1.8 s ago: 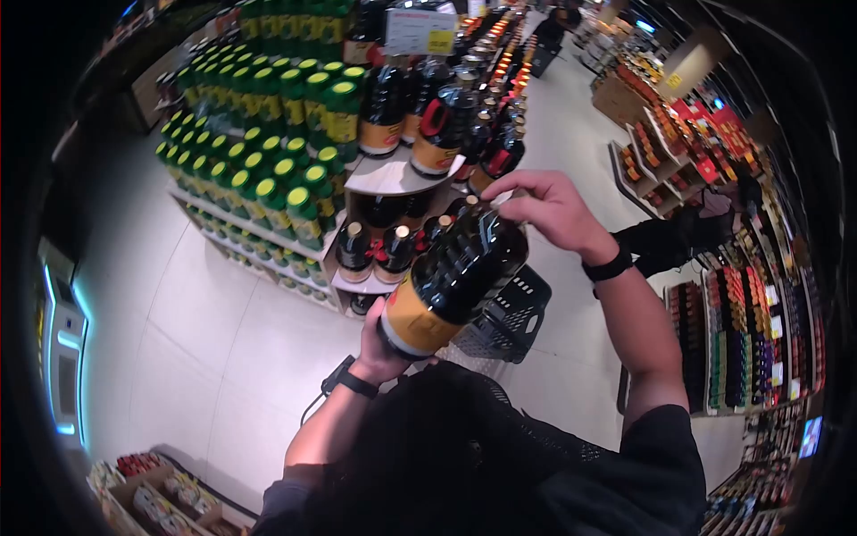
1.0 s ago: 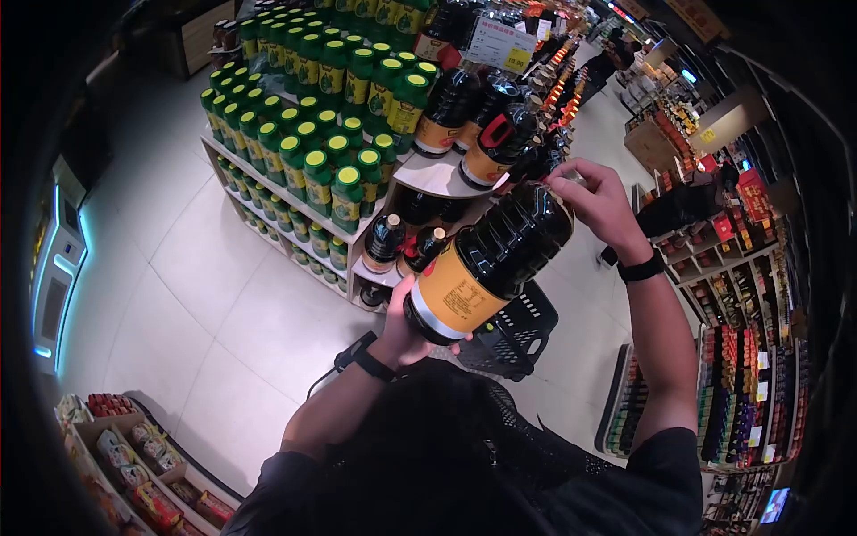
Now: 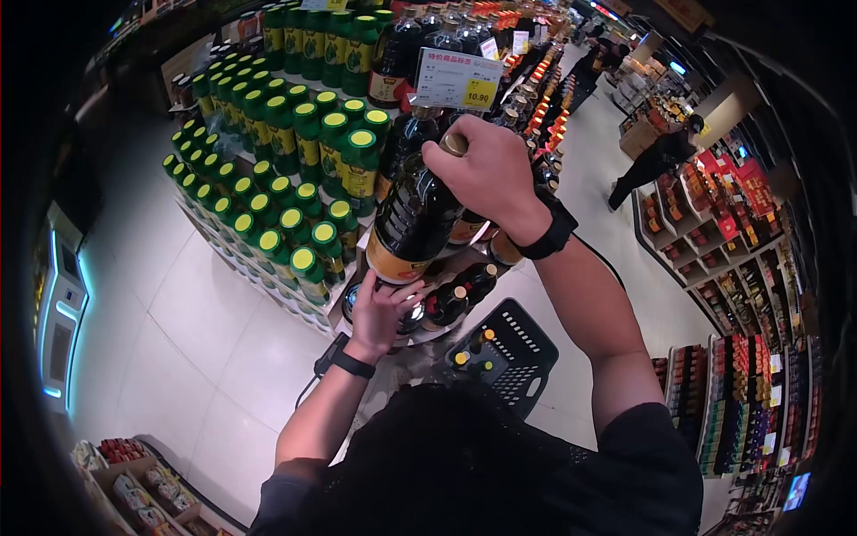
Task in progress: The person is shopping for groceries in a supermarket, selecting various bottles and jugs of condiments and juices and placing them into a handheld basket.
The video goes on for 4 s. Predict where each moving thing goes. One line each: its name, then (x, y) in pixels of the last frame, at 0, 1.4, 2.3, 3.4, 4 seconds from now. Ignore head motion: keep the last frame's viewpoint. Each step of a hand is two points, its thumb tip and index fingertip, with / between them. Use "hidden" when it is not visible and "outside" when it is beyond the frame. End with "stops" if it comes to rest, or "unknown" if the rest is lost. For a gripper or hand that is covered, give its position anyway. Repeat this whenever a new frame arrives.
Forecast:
dark gray wheeled shopping basket: (503, 359) (503, 359) (503, 359) (497, 363) (464, 392)
left hand: (374, 269)/(404, 260) (388, 254)/(386, 246) (399, 255)/(388, 241) (304, 503)/(309, 501) outside
right hand: (432, 148)/(458, 150) (419, 146)/(442, 148) (418, 156)/(447, 143) (494, 425)/(499, 421) (452, 470)/(459, 464)

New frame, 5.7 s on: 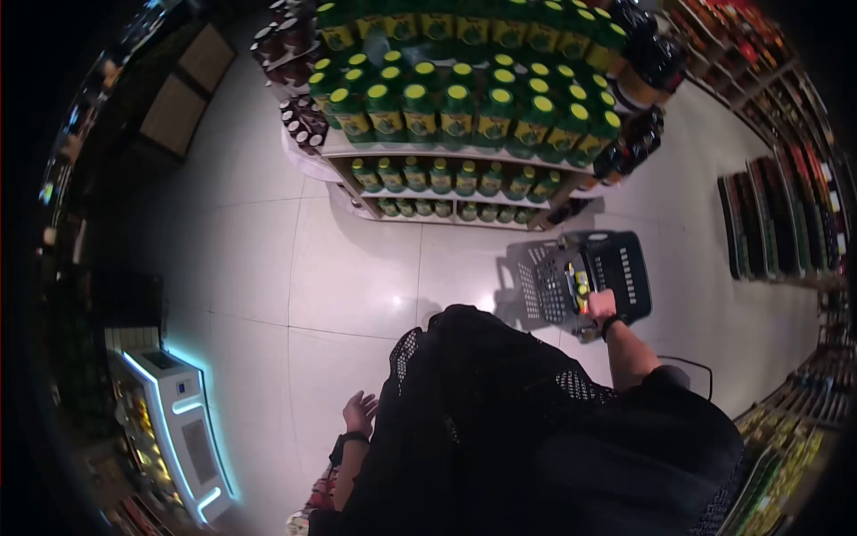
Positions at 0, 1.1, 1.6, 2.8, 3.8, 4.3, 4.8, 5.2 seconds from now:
dark gray wheeled shopping basket: (587, 279) (479, 302) (470, 306) (461, 312) (468, 318) (468, 301) stops
green bottle with yellow label and lime cap: hidden (438, 308) (438, 308) (471, 306) (478, 303) (321, 227) (218, 200) (204, 193)
left hand: (362, 395)/(366, 392) (253, 334)/(258, 327) (265, 315)/(271, 309) (393, 285)/(397, 262) (404, 274)/(411, 260) (290, 231)/(309, 192) (226, 238)/(238, 219) (205, 232)/(222, 209)
right hand: (587, 302)/(589, 305) (406, 322)/(416, 327) (374, 318)/(386, 328) (457, 315)/(460, 322) (477, 300)/(474, 302) (310, 236)/(330, 232) (239, 157)/(236, 182) (220, 157)/(226, 171)

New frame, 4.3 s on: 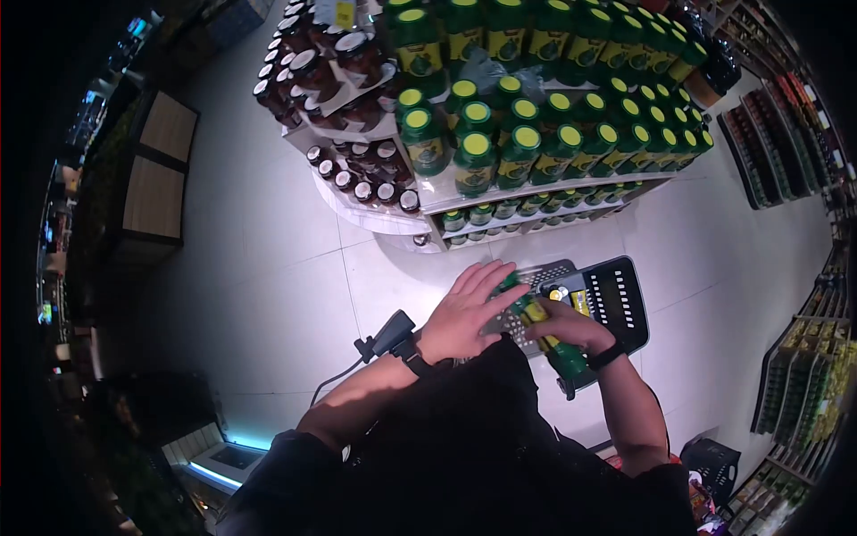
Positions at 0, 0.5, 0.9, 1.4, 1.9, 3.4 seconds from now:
green bottle with yellow label and lime cap: (540, 322) (373, 332) (347, 333) (367, 291) (397, 159) (409, 160)
left hand: (495, 336)/(522, 288) (389, 369)/(395, 340) (365, 380)/(377, 340) (380, 330)/(385, 296) (400, 211)/(388, 181) (425, 209)/(416, 185)
right hand: (527, 335)/(525, 317) (403, 267)/(394, 300) (354, 272)/(365, 286) (367, 250)/(397, 253) (389, 163)/(417, 131) (409, 171)/(424, 138)

